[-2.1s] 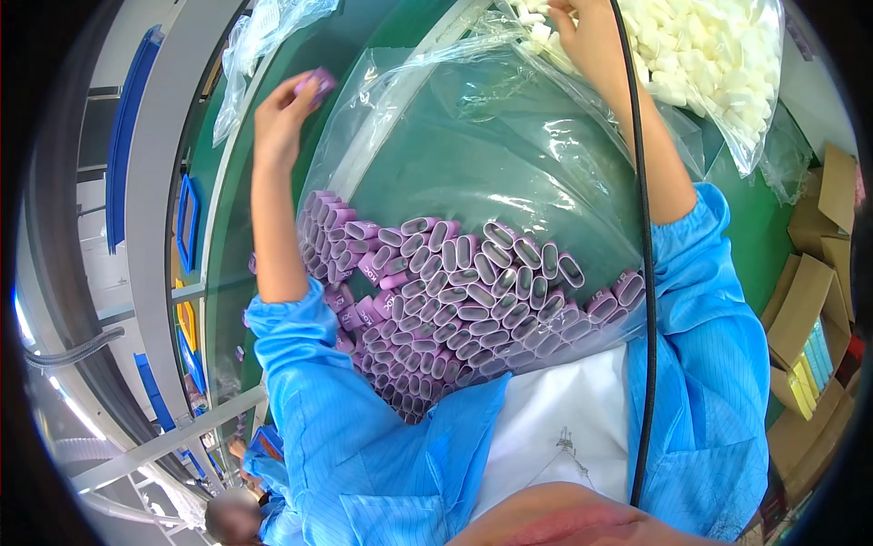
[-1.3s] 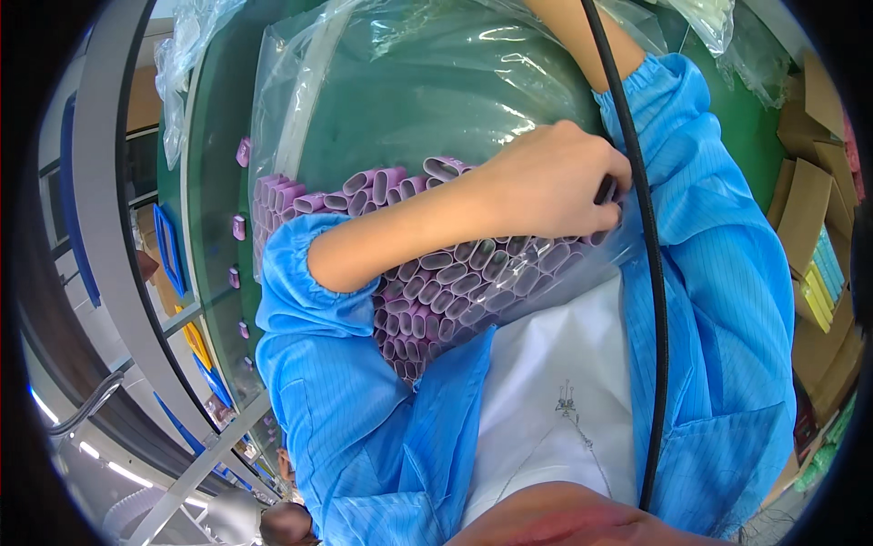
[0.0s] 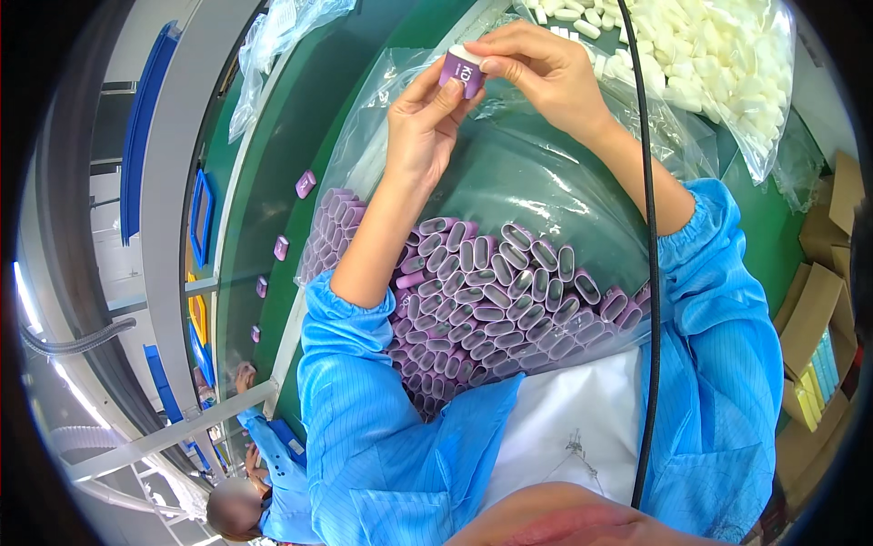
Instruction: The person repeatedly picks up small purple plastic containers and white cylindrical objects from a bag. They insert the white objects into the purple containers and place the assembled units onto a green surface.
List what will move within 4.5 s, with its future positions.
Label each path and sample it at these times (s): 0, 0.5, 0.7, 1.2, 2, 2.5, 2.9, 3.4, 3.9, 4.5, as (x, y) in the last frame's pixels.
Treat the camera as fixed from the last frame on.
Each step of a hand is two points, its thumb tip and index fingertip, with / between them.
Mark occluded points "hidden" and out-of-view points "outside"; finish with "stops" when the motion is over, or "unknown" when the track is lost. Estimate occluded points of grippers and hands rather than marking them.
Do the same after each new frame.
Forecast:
purple plastic container: (462, 74) (462, 83) (454, 81) (320, 138) (312, 178) stops
purple plastic container: (566, 262) (566, 262) (566, 262) (566, 262) (566, 262) (580, 271) (439, 71) (455, 85) (441, 71) (314, 177)
white plastic insert: hidden hidden hidden hidden hidden hidden (492, 42) (478, 75) hidden hidden
left hand: (454, 81)/(456, 56) (454, 90)/(459, 61) (449, 87)/(455, 59) (320, 134)/(316, 130) (551, 260)/(580, 252) (570, 274)/(582, 248) (446, 78)/(442, 62) (466, 89)/(457, 72) (425, 75)/(424, 62) (453, 182)/(454, 143)
right hand: (488, 65)/(473, 50) (485, 76)/(477, 62) (482, 87)/(472, 69) (572, 8)/(574, 8) (554, 25)/(555, 16) outside (497, 50)/(487, 43) (483, 77)/(484, 75) (497, 50)/(495, 42) (573, 27)/(572, 24)

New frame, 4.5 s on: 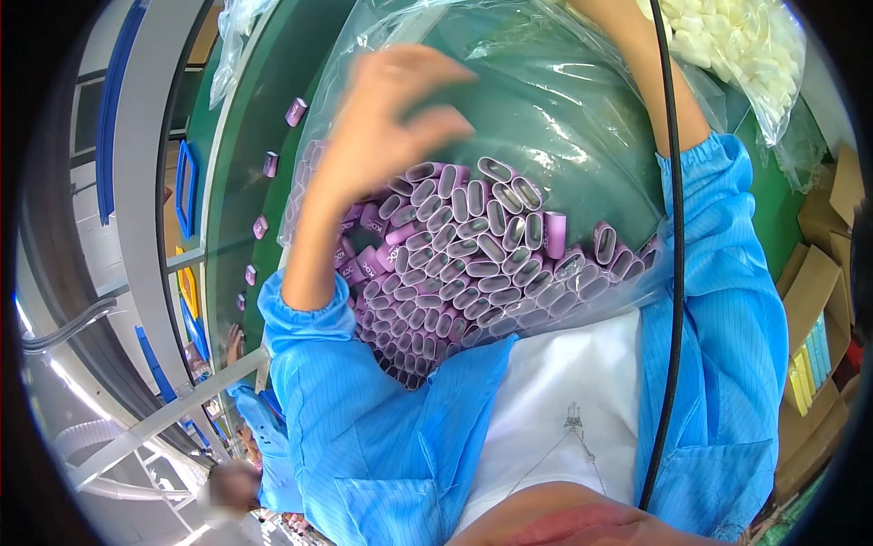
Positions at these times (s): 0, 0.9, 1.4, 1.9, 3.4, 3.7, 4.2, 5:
purple plastic container: (527, 192) (447, 10) (439, 21) (434, 26) (433, 5) (447, 5) (435, 5) (436, 3)
white plastic insert: hidden (480, 7) (485, 15) (499, 12) (466, 2) (475, 1) (467, 1) (465, 2)
left hand: (438, 127)/(439, 85) (446, 22)/(439, 10) (438, 29)/(429, 20) (432, 29)/(426, 19) (435, 20)/outside (449, 23)/(442, 0) (438, 21)/(435, 3) (436, 24)/(438, 3)
right hand: outside outside (483, 1)/(484, 8) (500, 14)/(499, 3) (481, 7)/(473, 3) (484, 2)/outside (481, 6)/outside (481, 11)/(477, 1)

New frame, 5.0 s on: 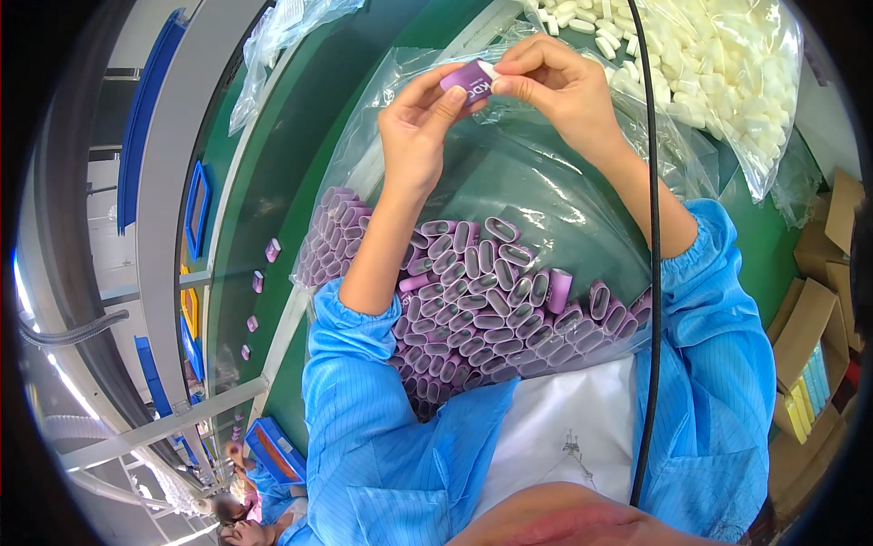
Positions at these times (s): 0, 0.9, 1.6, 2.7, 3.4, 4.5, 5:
purple plastic container: (468, 83) (452, 70) (271, 253) stops
purple plastic container: hidden hidden hidden (440, 127) (357, 95) (320, 155) (294, 207)
left hand: (460, 89)/(463, 67) (424, 71)/(428, 54) (523, 270)/(528, 232) (445, 120)/(444, 96) (348, 100)/(354, 90) (331, 150)/(320, 156) (447, 170)/(463, 133)
right hand: (502, 81)/(499, 69) (508, 65)/(508, 43) (578, 31)/(581, 29) (478, 102)/(477, 93) (533, 34)/(546, 34) (597, 48)/(603, 43) (585, 39)/(593, 34)

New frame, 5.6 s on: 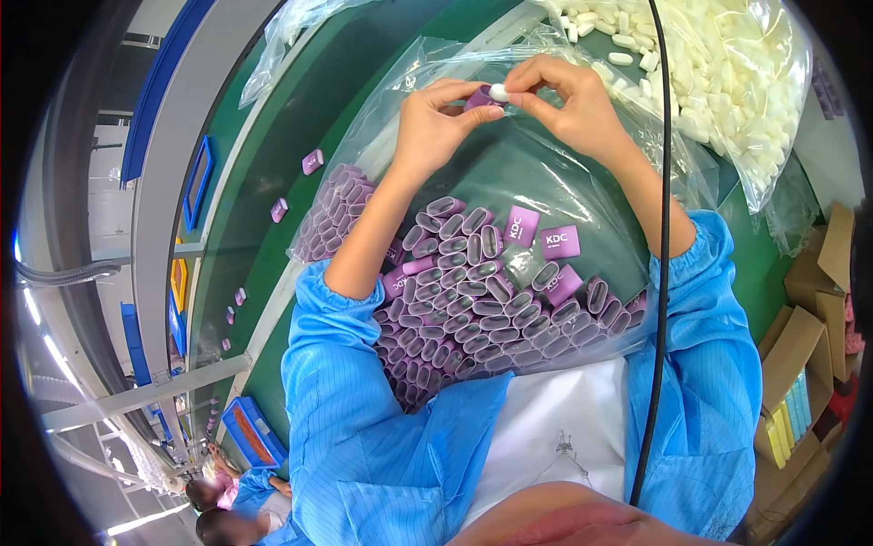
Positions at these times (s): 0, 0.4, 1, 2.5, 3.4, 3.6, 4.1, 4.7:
purple plastic container: (480, 100) (484, 102) (486, 104) (319, 164) stops
purple plastic container: (521, 225) (521, 225) (521, 225) (533, 229) (497, 93) (497, 89) (397, 82) (326, 139)
left hand: (499, 113)/(491, 91) (500, 116)/(493, 91) (493, 117)/(494, 95) (525, 233)/(547, 198) (503, 103)/(489, 89) (492, 95)/(482, 82) (393, 89)/(385, 84) (566, 242)/(568, 208)
right hand: (518, 96)/(517, 91) (514, 100)/(508, 92) (510, 108)/(501, 97) (619, 55)/(619, 52) (516, 94)/(518, 84) (512, 103)/(522, 90) (562, 37)/(565, 34) (577, 27)/(577, 22)

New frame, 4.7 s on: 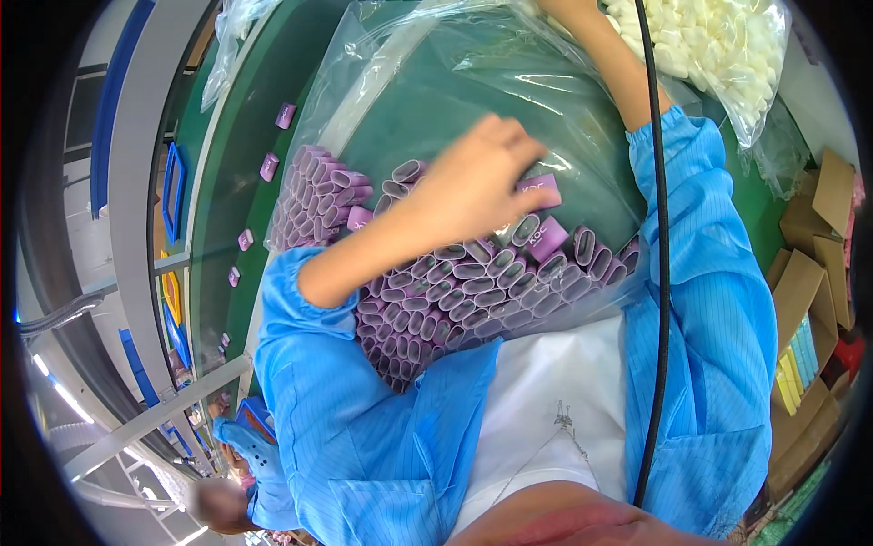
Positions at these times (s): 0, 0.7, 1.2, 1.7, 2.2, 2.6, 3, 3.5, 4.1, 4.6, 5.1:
purple plastic container: (540, 191) (400, 18) (417, 28) (406, 21) (283, 85) (268, 132) stops
purple plastic container: hidden (441, 181) (441, 181) (441, 181) (441, 181) (441, 181) (396, 50) (414, 32) (415, 29) (417, 27) (291, 99)
white plastic insert: hidden hidden hidden hidden hidden hidden outside (440, 17) (435, 13) hidden hidden
left hand: (542, 193)/(540, 157) (404, 27)/(397, 11) (429, 40)/(419, 20) (416, 33)/(415, 20) (284, 88)/(283, 86) (460, 196)/(442, 163) (391, 63)/(395, 53) (409, 39)/(415, 26) (409, 37)/(417, 26) (403, 35)/(417, 24) (280, 98)/(277, 99)
right hand: outside (454, 14)/(455, 11) (455, 25)/(452, 17) (454, 35)/(456, 26) outside outside outside (447, 21)/(443, 16) (450, 14)/(443, 9) (450, 27)/(450, 20) outside

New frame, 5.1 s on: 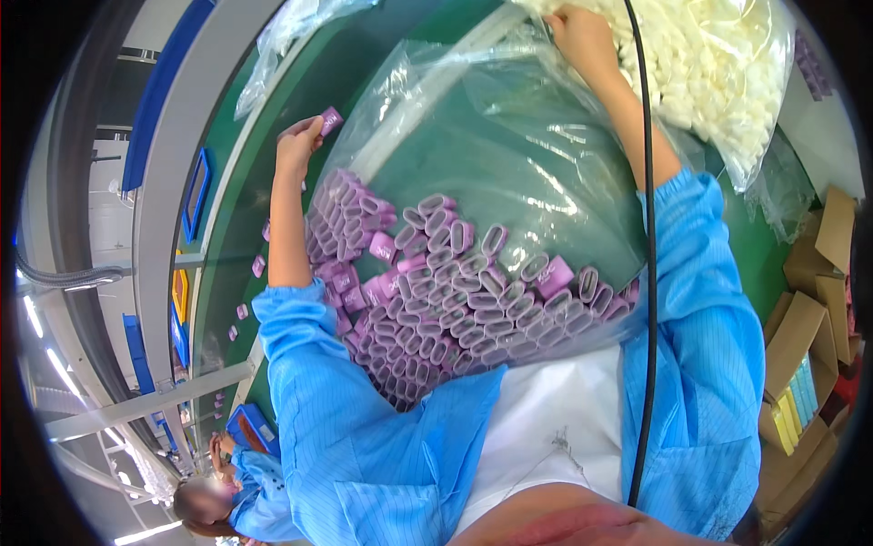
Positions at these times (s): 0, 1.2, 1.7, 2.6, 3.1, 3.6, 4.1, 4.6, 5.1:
purple plastic container: (329, 121) (272, 209) stops
purple plastic container: (494, 240) (435, 98) (441, 101) (442, 109) (448, 108) (328, 141) (313, 152) stops
purple plastic container: hidden hidden hidden (435, 206) (435, 206) (435, 206) (438, 151) (449, 118) (447, 116)
white plastic insert: hidden (455, 84) (460, 88) (461, 105) hidden hidden hidden hidden hidden
white plastic insert: hidden hidden hidden hidden hidden (561, 35) (480, 67) (464, 106) hidden
left hand: (319, 118)/(315, 118) (446, 105)/(438, 89) (452, 107)/(445, 88) (446, 115)/(445, 94) (439, 108)/(448, 93) (329, 123)/(315, 116) (438, 151)/(437, 135) (446, 122)/(448, 102) (435, 116)/(444, 101)
right hand: (553, 17)/(556, 20) (473, 86)/(467, 76) (471, 95)/(468, 86) (467, 101)/(464, 95) (462, 105)/(461, 94) (572, 38)/(574, 39) (495, 68)/(491, 63) (471, 109)/(472, 104) (461, 120)/(472, 110)

